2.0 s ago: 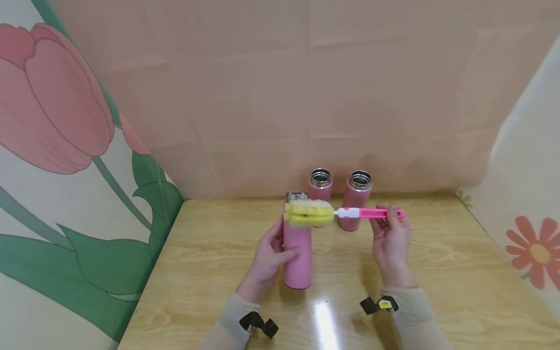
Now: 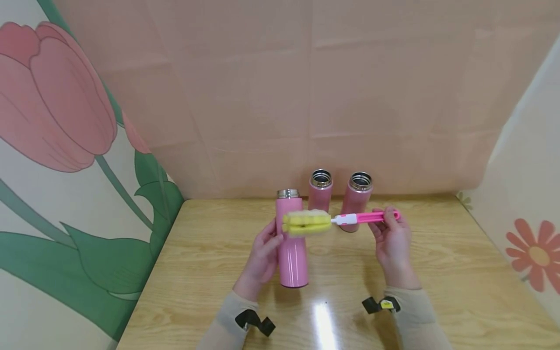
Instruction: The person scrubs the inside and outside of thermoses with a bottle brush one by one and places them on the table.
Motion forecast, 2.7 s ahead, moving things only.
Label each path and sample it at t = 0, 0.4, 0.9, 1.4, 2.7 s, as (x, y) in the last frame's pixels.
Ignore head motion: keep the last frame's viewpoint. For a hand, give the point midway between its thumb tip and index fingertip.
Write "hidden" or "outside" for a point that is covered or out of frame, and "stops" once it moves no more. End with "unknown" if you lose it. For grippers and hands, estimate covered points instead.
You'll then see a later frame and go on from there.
bottle brush with yellow sponge and pink handle: (342, 220) (345, 220) (345, 221) (337, 236) (341, 232)
right hand: (397, 209) (400, 207) (399, 208) (386, 211) (393, 209)

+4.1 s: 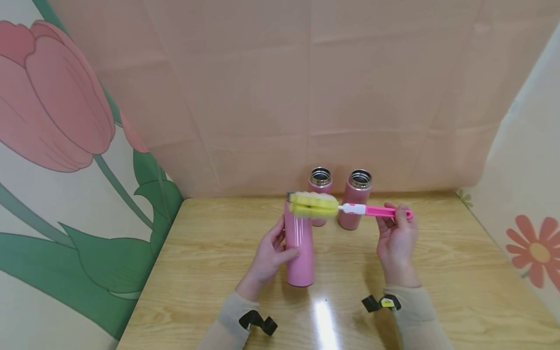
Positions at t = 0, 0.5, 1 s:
pink thermos: (299, 239) (294, 239) (284, 229)
left hand: (304, 230) (303, 227) (291, 219)
right hand: (411, 205) (403, 206) (399, 207)

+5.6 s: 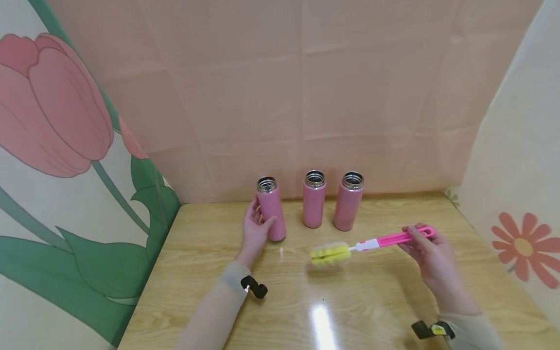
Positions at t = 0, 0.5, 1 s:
pink thermos: (271, 210) (281, 207) (282, 205)
left hand: (278, 205) (289, 205) (289, 205)

